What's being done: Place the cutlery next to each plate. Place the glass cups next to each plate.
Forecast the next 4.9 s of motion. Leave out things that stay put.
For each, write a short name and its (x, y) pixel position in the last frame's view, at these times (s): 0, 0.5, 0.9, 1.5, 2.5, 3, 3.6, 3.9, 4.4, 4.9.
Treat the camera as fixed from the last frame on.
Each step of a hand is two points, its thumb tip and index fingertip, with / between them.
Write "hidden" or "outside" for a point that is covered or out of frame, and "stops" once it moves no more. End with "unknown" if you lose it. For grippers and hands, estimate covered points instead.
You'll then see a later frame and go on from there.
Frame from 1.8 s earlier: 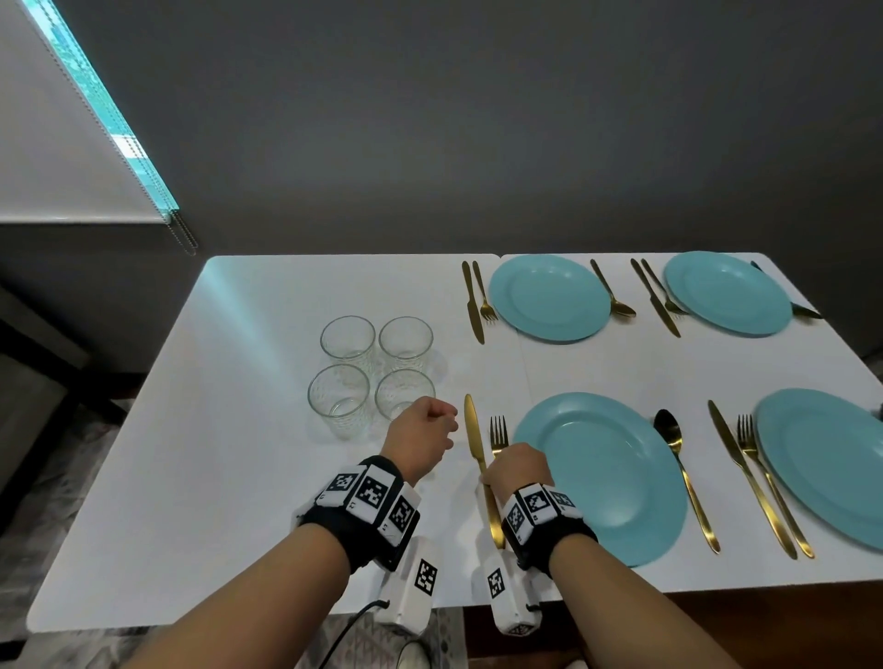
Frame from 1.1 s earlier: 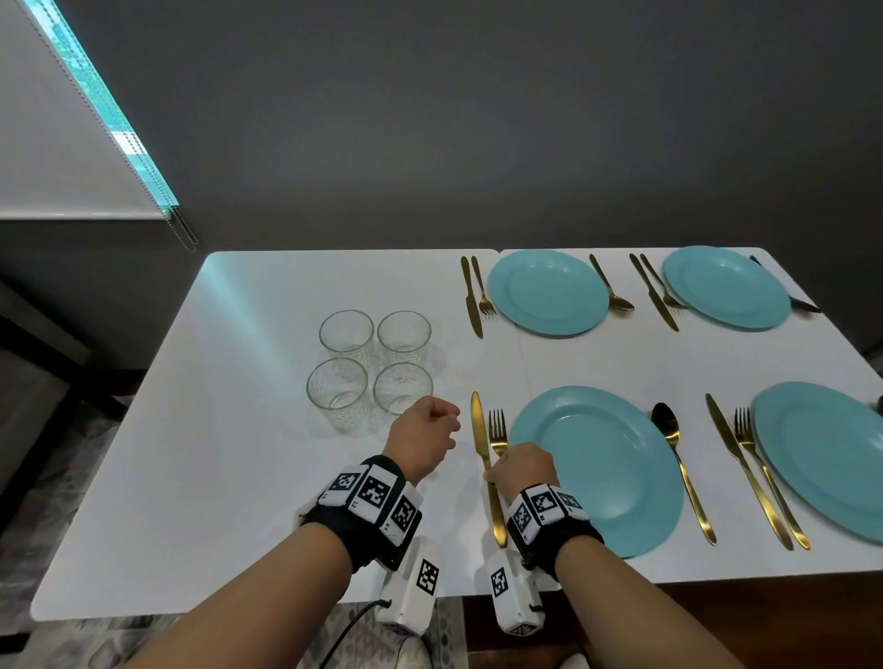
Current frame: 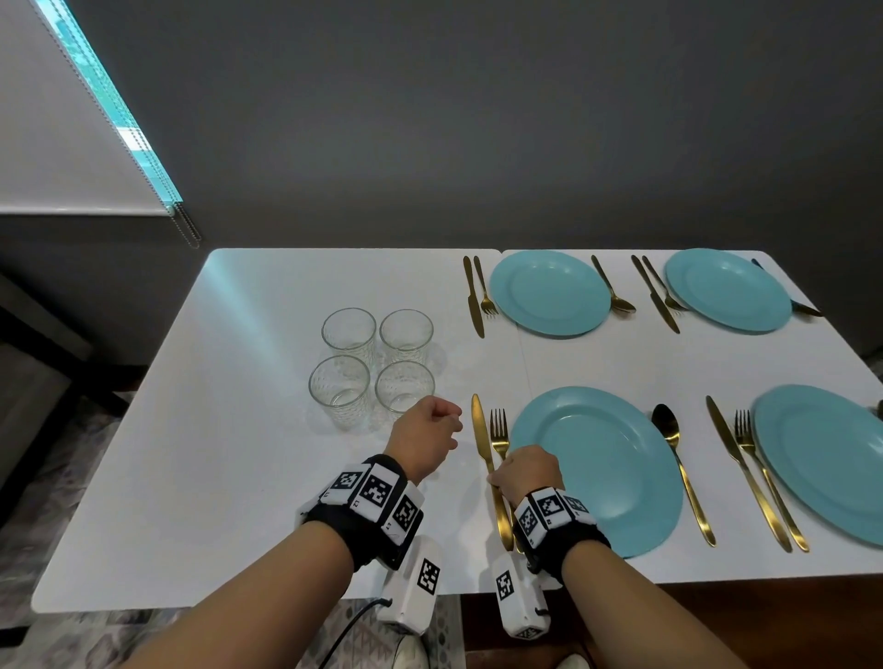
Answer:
gold table knife: (490, 469) (489, 466) (525, 439) stops
clear textured glass cup: (342, 392) (342, 392) (342, 392) (344, 389) (553, 320) (669, 317) (690, 328) (687, 330) (681, 335) (707, 334)
clear textured glass cup: (404, 390) (404, 390) (404, 390) (402, 391) (694, 336) (822, 333) (831, 351) (839, 351) (852, 349) (849, 350)
left hand: (450, 413)/(460, 409) (444, 406)/(452, 401) (335, 397)/(286, 383) (370, 412)/(325, 375) (582, 352)/(542, 308) (705, 341)/(657, 303) (729, 349)/(678, 310) (728, 351)/(675, 314) (724, 356)/(669, 319) (751, 362)/(697, 324)
right hand: (496, 470)/(506, 477) (492, 463)/(501, 469) (407, 440)/(446, 380) (384, 427)/(420, 376) (667, 355)/(696, 331) (791, 347)/(824, 335) (804, 361)/(841, 354) (812, 360)/(852, 355) (816, 358)/(856, 374) (727, 352)/(715, 321)

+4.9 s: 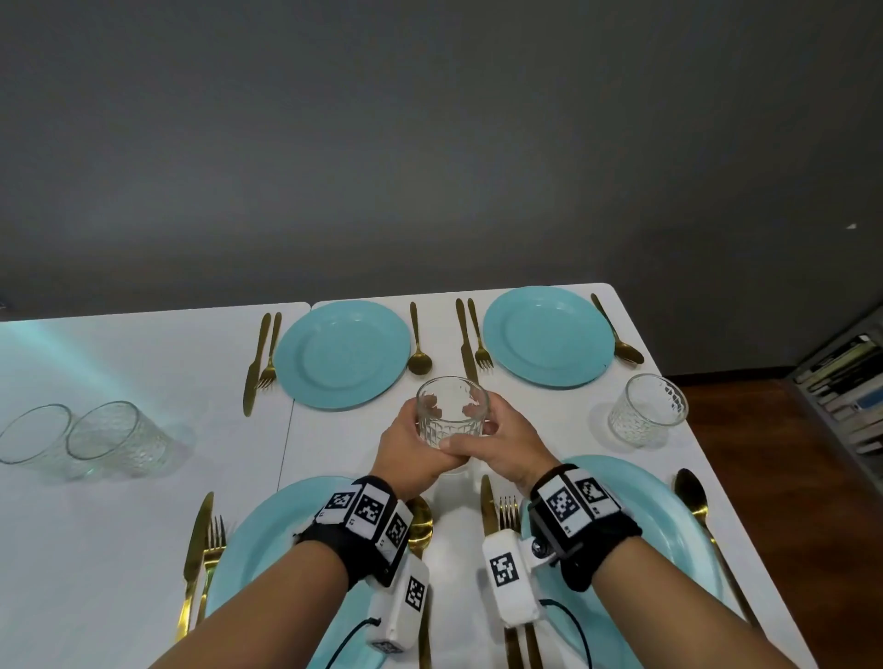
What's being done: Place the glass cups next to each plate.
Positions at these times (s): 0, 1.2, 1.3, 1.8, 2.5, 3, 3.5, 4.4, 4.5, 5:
clear textured glass cup: (451, 412) (509, 410) (509, 411) (517, 415) stops
clear textured glass cup: (44, 441) (44, 441) (44, 441) (44, 441) (42, 439) (42, 436) (136, 409) (242, 432) stops
clear textured glass cup: (117, 439) (117, 439) (117, 439) (117, 439) (116, 436) (121, 431) (295, 398) (414, 423) stops
left hand: (476, 453)/(439, 401) (447, 437)/(399, 399) (437, 441)/(390, 404) (209, 412)/(203, 397) (74, 466)/(22, 440) (83, 459)/(55, 433) (173, 437)/(148, 403) (271, 462)/(247, 423) stops
right hand: (437, 446)/(460, 396) (480, 433)/(530, 398) (478, 438)/(540, 398) (290, 409)/(319, 368) (98, 479)/(163, 415) (105, 466)/(158, 415) (273, 427)/(326, 390) (380, 447)/(444, 417) (381, 447)/(449, 414) (389, 467)/(460, 418)

